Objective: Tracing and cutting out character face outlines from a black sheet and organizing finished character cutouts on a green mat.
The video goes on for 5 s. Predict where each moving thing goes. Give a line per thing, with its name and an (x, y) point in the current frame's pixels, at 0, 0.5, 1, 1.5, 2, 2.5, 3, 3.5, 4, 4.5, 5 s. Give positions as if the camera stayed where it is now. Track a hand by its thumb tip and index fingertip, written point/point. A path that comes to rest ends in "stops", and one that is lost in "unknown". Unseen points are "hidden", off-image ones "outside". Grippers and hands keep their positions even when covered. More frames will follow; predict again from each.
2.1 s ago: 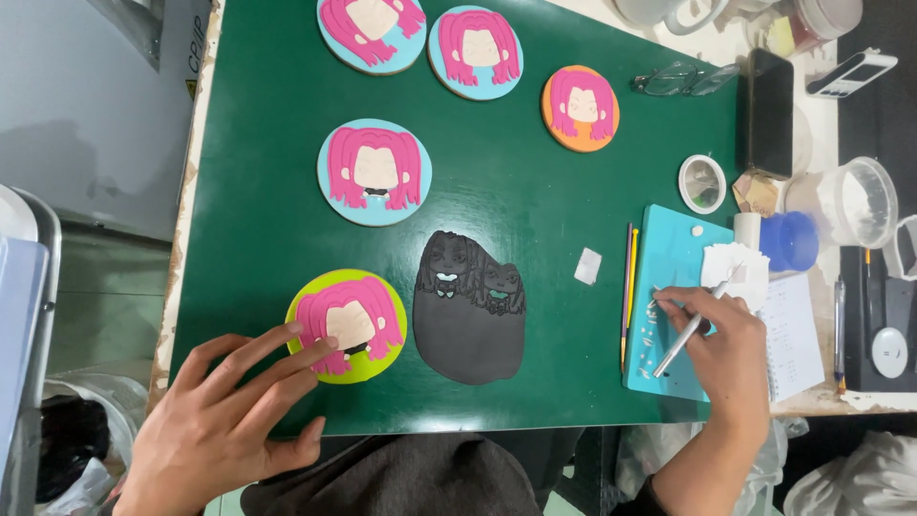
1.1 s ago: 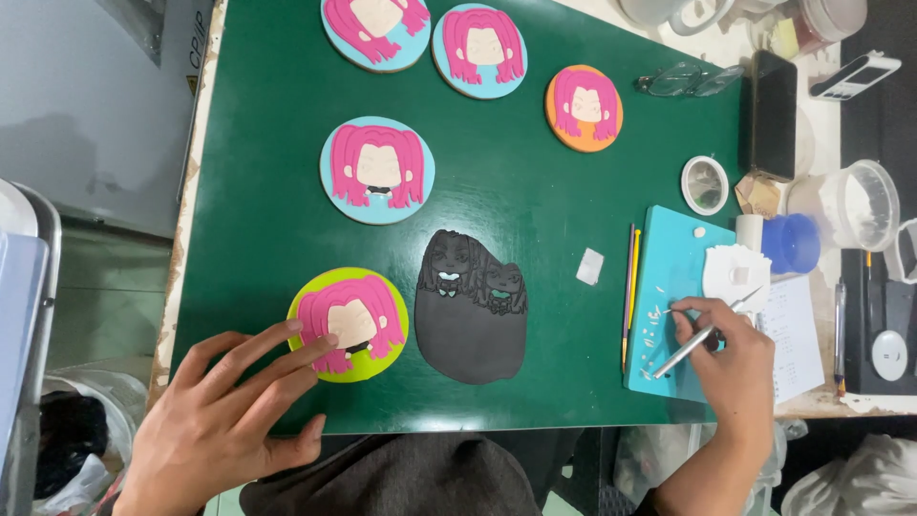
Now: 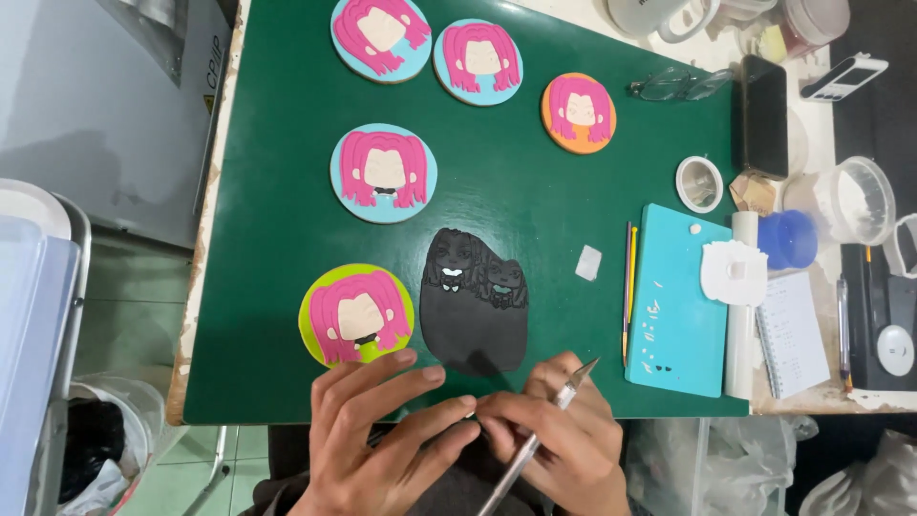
silver craft knife: (533, 441) (558, 449) (558, 452) (548, 444) (552, 446) (539, 442) (424, 372) (404, 367) (404, 367) (473, 366) (452, 385)
tiny white fondant strip: (471, 416) (475, 431) (474, 445) (470, 441) (464, 444) (458, 444) (375, 347) (360, 340) stops
left hand: (476, 416)/(467, 403) (469, 427)/(467, 423) (474, 440)/(467, 433) (466, 440)/(459, 435) (464, 440)/(457, 435) (460, 442)/(453, 435) (343, 407)/(339, 352) (367, 426)/(362, 351) (367, 416)/(360, 342) (370, 416)/(363, 345) (364, 409)/(359, 344)
right hand: (484, 417)/(483, 401) (486, 432)/(496, 413) (486, 443)/(487, 425) (476, 440)/(479, 413) (475, 461)/(492, 453) (469, 438)/(469, 428) (385, 343)/(382, 340) (375, 333)/(377, 339) (377, 335)/(377, 335) (448, 347)/(442, 313) (409, 351)/(397, 357)

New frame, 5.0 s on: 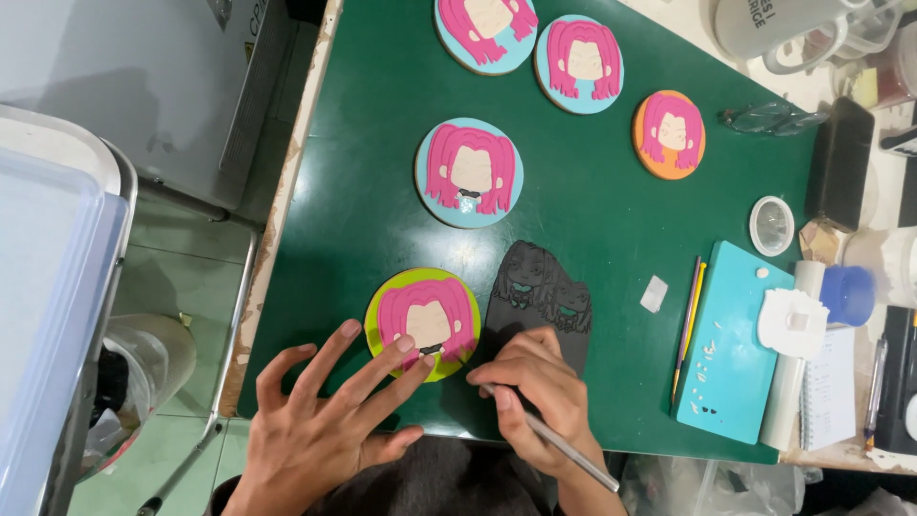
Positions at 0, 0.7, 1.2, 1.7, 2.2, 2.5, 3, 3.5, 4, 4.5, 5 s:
silver craft knife: (539, 427) (511, 431) (510, 430) (520, 429) (529, 426) (539, 425) (507, 431) (509, 431) (513, 429) (546, 442) (633, 476)
lime green disc with pink-haired face: (423, 324) (423, 324) (423, 324) (423, 324) (423, 324) (423, 324) (423, 324) (423, 324) (423, 324) (423, 324) (437, 311)
tiny white fondant strip: (431, 355) (432, 354) (432, 354) (432, 356) (432, 356) (432, 356) (431, 356) (431, 355) (432, 354) (429, 355) (448, 345)
left hand: (427, 430)/(426, 359) (427, 427)/(427, 356) (428, 430)/(426, 360) (399, 426)/(408, 405) (409, 423)/(422, 397) (408, 425)/(418, 403) (421, 436)/(412, 395) (423, 433)/(414, 396) (423, 429)/(420, 391) (429, 395)/(409, 337) (451, 370)/(441, 294)
right hand: (498, 386)/(473, 383) (469, 393)/(454, 390) (468, 392)/(453, 389) (479, 388)/(467, 379) (493, 385)/(480, 367) (504, 386)/(489, 365) (467, 397)/(465, 394) (469, 396)/(467, 396) (471, 396)/(470, 390) (506, 405)/(501, 396) (606, 439)/(598, 423)

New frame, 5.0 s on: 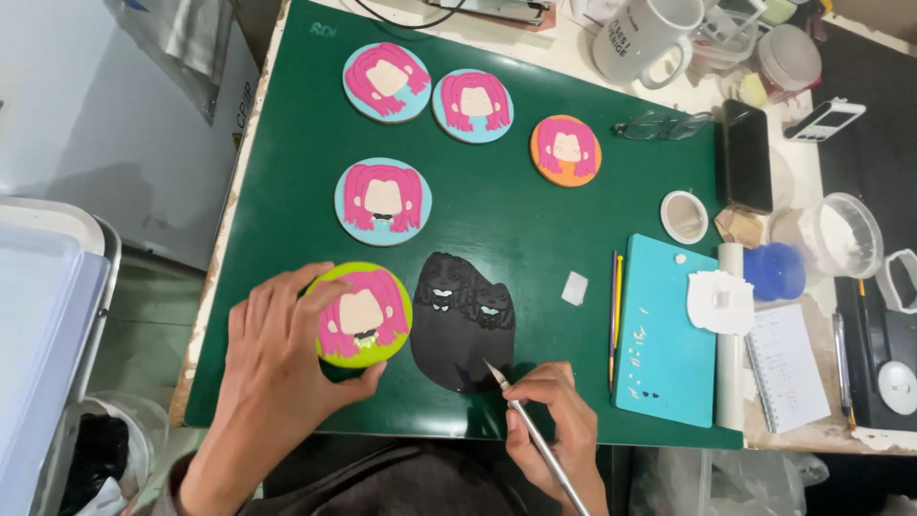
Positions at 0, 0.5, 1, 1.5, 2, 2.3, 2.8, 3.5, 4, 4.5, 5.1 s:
silver craft knife: (539, 441) (585, 460) (601, 464) (627, 440) (686, 396) (628, 377) (577, 324) (561, 327) (560, 326) (559, 333) (563, 335)
lime green disc with pink-haired face: (358, 314) (526, 209) stops
orange disc with pink-haired face: (566, 151) (566, 151) (573, 144) (518, 191) (327, 325) (329, 314) stops
tiny white fondant strip: (365, 340) hidden hidden hidden (535, 227) stops
left hand: (374, 365)/(345, 291) (531, 254)/(542, 184) (577, 185)/(591, 119) (514, 246)/(544, 151) (345, 374)/(318, 296) (351, 367)/(317, 288) (360, 361)/(339, 290) (368, 352)/(333, 288) stops
right hand: (510, 409)/(508, 398) (569, 431)/(559, 420) (588, 441)/(578, 431) (606, 401)/(597, 373) (681, 358)/(638, 341) (653, 357)/(596, 328) (533, 319)/(528, 313) (522, 325)/(527, 320) (520, 325)/(525, 318) (518, 327)/(524, 322) (520, 329)/(528, 326)

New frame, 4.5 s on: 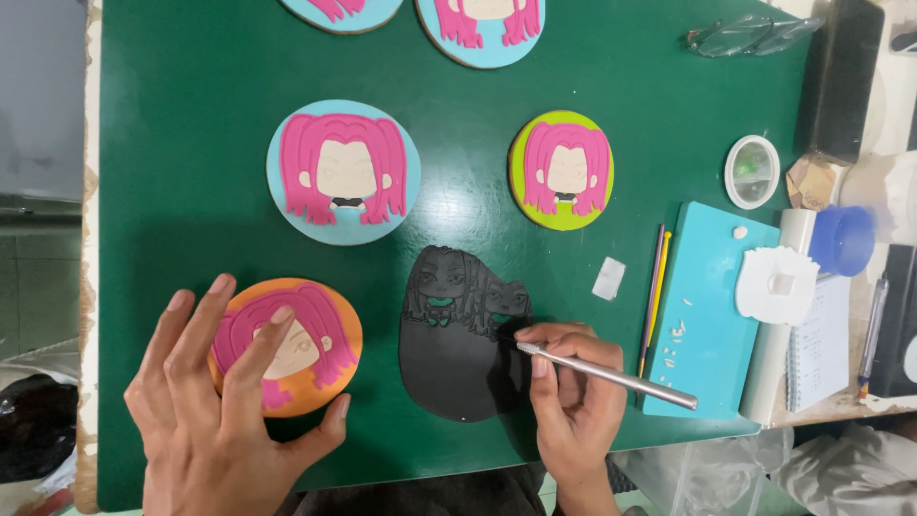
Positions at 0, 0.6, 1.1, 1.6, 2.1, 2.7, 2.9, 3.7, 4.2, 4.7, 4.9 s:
silver craft knife: (599, 371) (604, 374) (555, 435) (534, 429) (531, 425) (537, 428) (540, 428) (568, 426) (588, 427) (578, 427) (567, 434)
right hand: (543, 358)/(550, 352) (546, 359)/(556, 355) (532, 411)/(530, 394) (514, 412)/(515, 381) (513, 412)/(513, 386) (516, 418)/(517, 391) (518, 412)/(515, 390) (535, 401)/(529, 392) (539, 394)/(544, 380) (532, 394)/(536, 380) (527, 399)/(526, 388)

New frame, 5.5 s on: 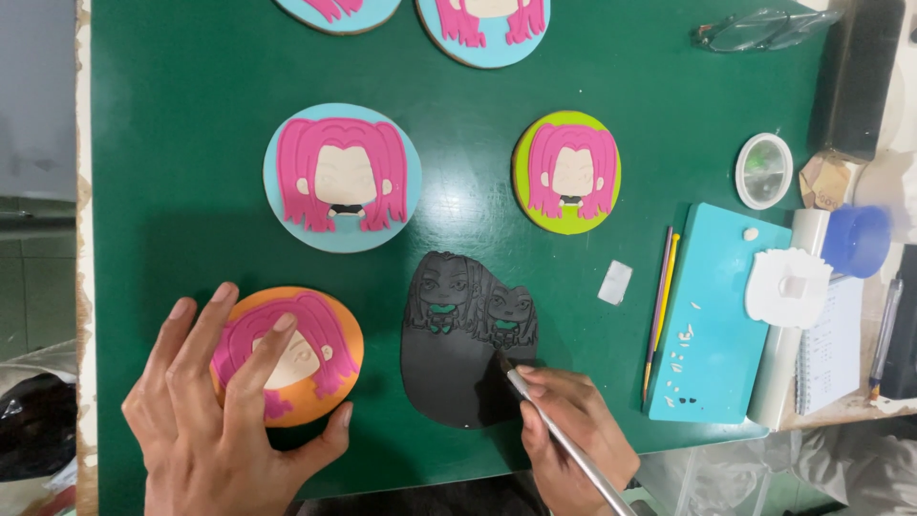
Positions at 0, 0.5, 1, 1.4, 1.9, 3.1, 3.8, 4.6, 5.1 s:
silver craft knife: (563, 440) (566, 445) (536, 446) (532, 443) (535, 449) (763, 488) (770, 486) (620, 339) (614, 335)
tiny black fondant cutout: hidden (500, 340) (500, 340) (500, 340) (501, 339) (696, 395) (691, 388) stops
right hand: (531, 409)/(528, 395) (545, 425)/(569, 425) (516, 400)/(524, 383) (509, 397)/(519, 382) (504, 397)/(506, 341) (726, 436)/(708, 406) (734, 435)/(708, 395) (567, 347)/(568, 327) (558, 347)/(583, 328)

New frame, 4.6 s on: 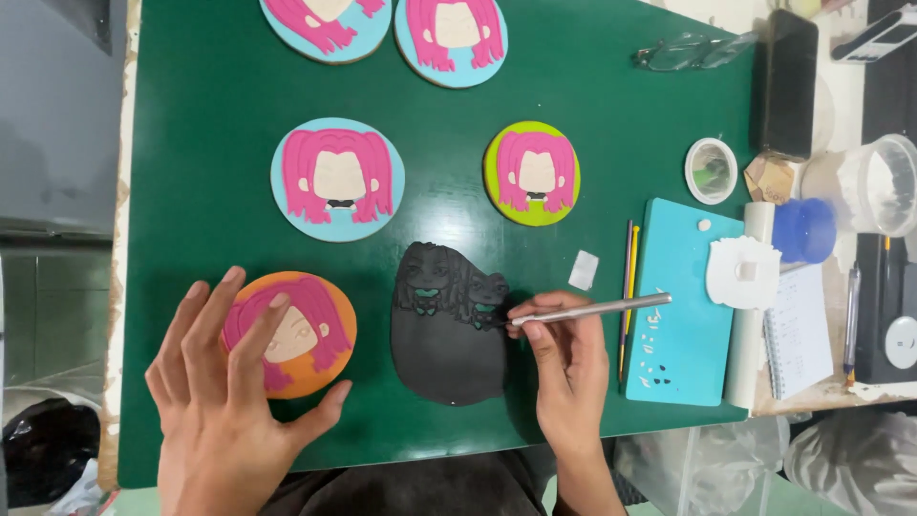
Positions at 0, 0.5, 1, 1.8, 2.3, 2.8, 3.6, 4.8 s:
silver craft knife: (582, 311) (577, 308) (579, 309) (551, 422) (545, 417) (547, 417) (592, 390) (583, 313)
right hand: (535, 320)/(537, 304) (528, 323)/(550, 304) (531, 323)/(552, 306) (512, 388)/(533, 389) (508, 380)/(516, 399) (511, 382)/(521, 391) (557, 362)/(539, 350) (535, 327)/(547, 309)

